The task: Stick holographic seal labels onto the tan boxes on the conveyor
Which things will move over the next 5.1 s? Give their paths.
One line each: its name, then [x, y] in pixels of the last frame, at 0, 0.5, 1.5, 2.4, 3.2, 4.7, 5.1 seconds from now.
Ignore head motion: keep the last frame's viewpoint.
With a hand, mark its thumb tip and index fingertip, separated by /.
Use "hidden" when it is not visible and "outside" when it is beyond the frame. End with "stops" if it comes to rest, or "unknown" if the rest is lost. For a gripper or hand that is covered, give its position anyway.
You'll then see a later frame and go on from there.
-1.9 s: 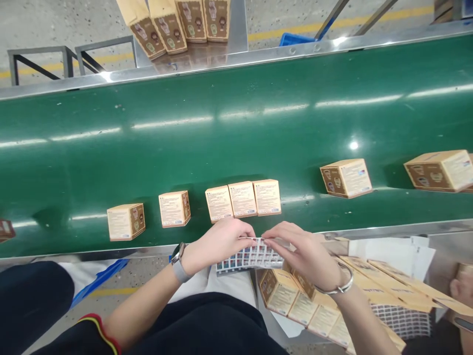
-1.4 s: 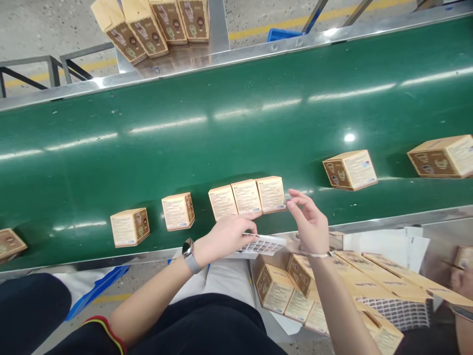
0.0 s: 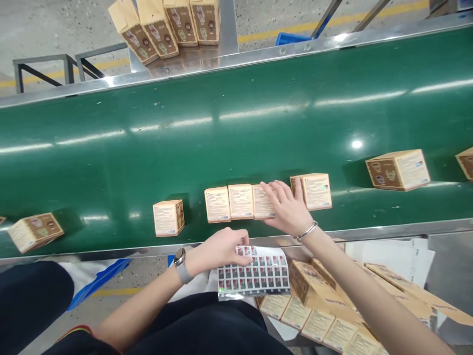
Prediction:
holographic label sheet: [254, 273] [237, 258] [266, 241] [277, 252] [289, 242] [287, 265] [277, 266]
tan printed box: [265, 200] [243, 202] [274, 198] [301, 195] [329, 188] [384, 184] [384, 184]
tan printed box: [241, 201] [349, 186] stops
tan printed box: [217, 204] [217, 204] [217, 204] [217, 204] [217, 204] [314, 190] [293, 199]
tan printed box: [169, 218] [169, 218] [169, 218] [169, 218] [169, 218] [169, 218] [261, 199]
left hand: [250, 262]/[246, 254] [241, 243]/[238, 244] [262, 240]/[255, 242] [281, 234]/[276, 229] [285, 235]/[279, 236] [287, 260]/[281, 256] [277, 258]/[272, 255]
right hand: [260, 213]/[260, 181] [245, 234]/[237, 227] [283, 198]/[282, 201] [283, 228]/[277, 221] [317, 192]/[318, 196] [315, 212]/[319, 171] [294, 211]/[292, 179]

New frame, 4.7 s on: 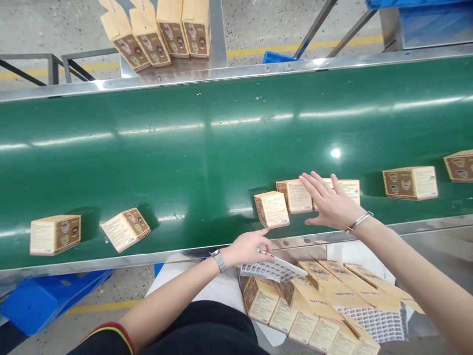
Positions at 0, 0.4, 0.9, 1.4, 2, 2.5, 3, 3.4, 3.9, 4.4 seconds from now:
holographic label sheet: [273, 268] [264, 269] [223, 251] [233, 241] [247, 244] [255, 241] [260, 246] [255, 245] [267, 236] [281, 234]
tan printed box: [296, 195] [279, 203] [219, 197] [219, 197] [251, 192] [264, 189] [386, 175] stops
tan printed box: [271, 209] [255, 203] [228, 188] [228, 188] [228, 188] [228, 188] [228, 188] [228, 188] [228, 188] [291, 180]
left hand: [273, 263]/[268, 259] [263, 261]/[258, 259] [215, 235]/[216, 237] [226, 234]/[230, 235] [241, 235]/[241, 238] [252, 232]/[251, 236] [258, 230]/[254, 233] [254, 225]/[255, 233] [258, 226]/[260, 229] [283, 221]/[281, 227]
right hand: [298, 216]/[300, 177] [279, 215]/[277, 185] [225, 228]/[220, 225] [247, 212]/[246, 213] [259, 190]/[260, 192] [273, 186]/[282, 184] [262, 226]/[259, 224] [261, 227]/[255, 227] [292, 204]/[291, 206] [298, 180]/[301, 184]

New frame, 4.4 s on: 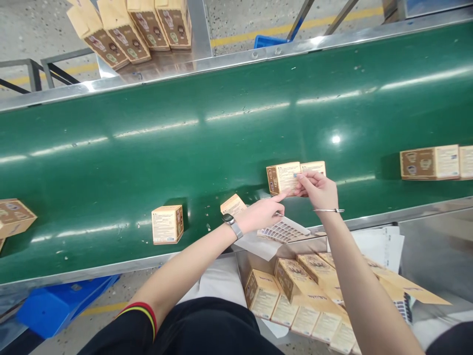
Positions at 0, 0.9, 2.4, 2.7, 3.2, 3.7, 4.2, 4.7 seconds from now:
holographic label sheet: [279, 232] [255, 296] [258, 261] [262, 262] [249, 291] [242, 253] [250, 248] [259, 246]
tan printed box: [284, 178] [339, 172] stops
tan printed box: [234, 206] [258, 213] [254, 203] [262, 201] [273, 196] [404, 178] stops
tan printed box: [168, 224] [168, 224] [168, 224] [168, 224] [247, 209] [241, 203] [241, 203] [266, 198]
left hand: [281, 219]/[279, 224] [244, 266]/[245, 271] [255, 245]/[248, 256] [261, 242]/[254, 254] [249, 260]/[238, 270] [233, 235]/[234, 246] [236, 236]/[236, 247] [258, 234]/[257, 243]
right hand: [294, 174]/[299, 178] [260, 228]/[264, 196] [266, 203]/[267, 206] [271, 199]/[276, 200] [256, 221]/[247, 192] [238, 232]/[231, 231] [253, 223]/[252, 224] [284, 196]/[284, 198]

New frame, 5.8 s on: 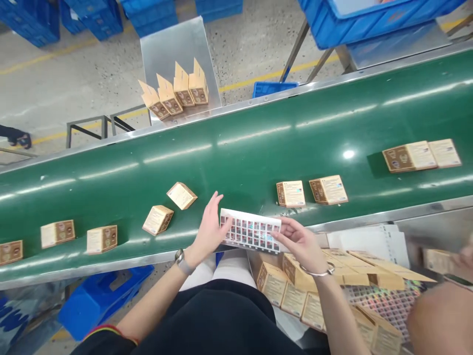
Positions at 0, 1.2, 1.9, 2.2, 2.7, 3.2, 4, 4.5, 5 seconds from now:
holographic label sheet: [251, 231] [217, 251] [249, 251] [237, 256] [225, 233] [227, 233] [227, 256] [216, 254] [211, 244]
tan printed box: [182, 195] [182, 195] [247, 189] [257, 196] [265, 193] [272, 194] [333, 185] stops
tan printed box: [157, 220] [157, 220] [157, 220] [157, 220] [157, 220] [157, 220] [157, 220] [157, 220] [242, 206]
left hand: [233, 217]/[230, 200] [225, 233]/[224, 241] [251, 235]/[252, 243] [238, 242]/[239, 249] [253, 225]/[254, 226] [253, 226]/[256, 227] [234, 242]/[234, 242] [222, 236]/[223, 241] [234, 235]/[233, 239]
right hand: [272, 233]/[273, 222] [235, 240]/[229, 240] [243, 201]/[248, 170] [261, 196]/[237, 183] [257, 187]/[261, 190] [260, 188]/[264, 190] [236, 238]/[235, 233] [233, 237]/[228, 238] [251, 204]/[253, 205]

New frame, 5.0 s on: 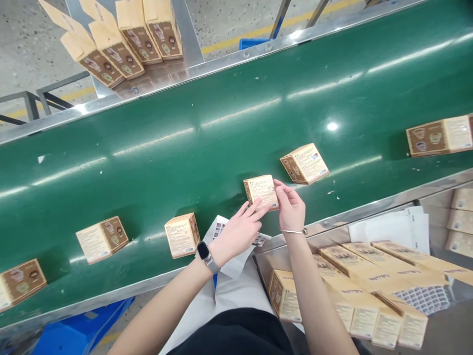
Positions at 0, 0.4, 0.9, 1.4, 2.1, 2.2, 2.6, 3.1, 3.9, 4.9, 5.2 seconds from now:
holographic label sheet: [228, 247] [247, 243] [265, 247] [131, 343] [127, 332] [135, 320] [124, 321] [66, 353] outside outside outside
tan printed box: [261, 192] [272, 189] [290, 191] stops
left hand: [257, 230]/[254, 235] [275, 226]/[272, 228] [281, 235]/[279, 238] [143, 319]/[138, 322] [128, 325]/[125, 324] [134, 315]/[134, 314] [128, 312]/[127, 314] [64, 348]/[69, 345] outside outside outside
right hand: [278, 187]/[276, 189] [289, 182]/[288, 185] [307, 175]/[310, 170] [137, 315]/[145, 299] [144, 271]/[155, 270] [144, 266]/[156, 265] [135, 265]/[147, 261] [88, 288]/[98, 279] outside outside outside

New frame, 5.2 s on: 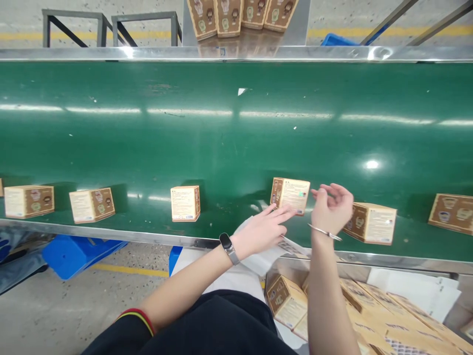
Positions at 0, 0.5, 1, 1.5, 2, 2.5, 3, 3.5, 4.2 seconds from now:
holographic label sheet: [270, 250] [139, 272] [58, 259] [69, 243] [57, 241] outside outside outside outside
left hand: [284, 236]/[278, 239] [148, 256]/[148, 259] [76, 238]/[76, 246] [70, 234]/[66, 241] [62, 232]/[57, 235] outside outside outside outside
right hand: [322, 186]/[331, 185] [147, 256]/[150, 246] [71, 246]/[66, 248] [86, 203]/[97, 206] [76, 198]/[87, 200] outside outside outside outside

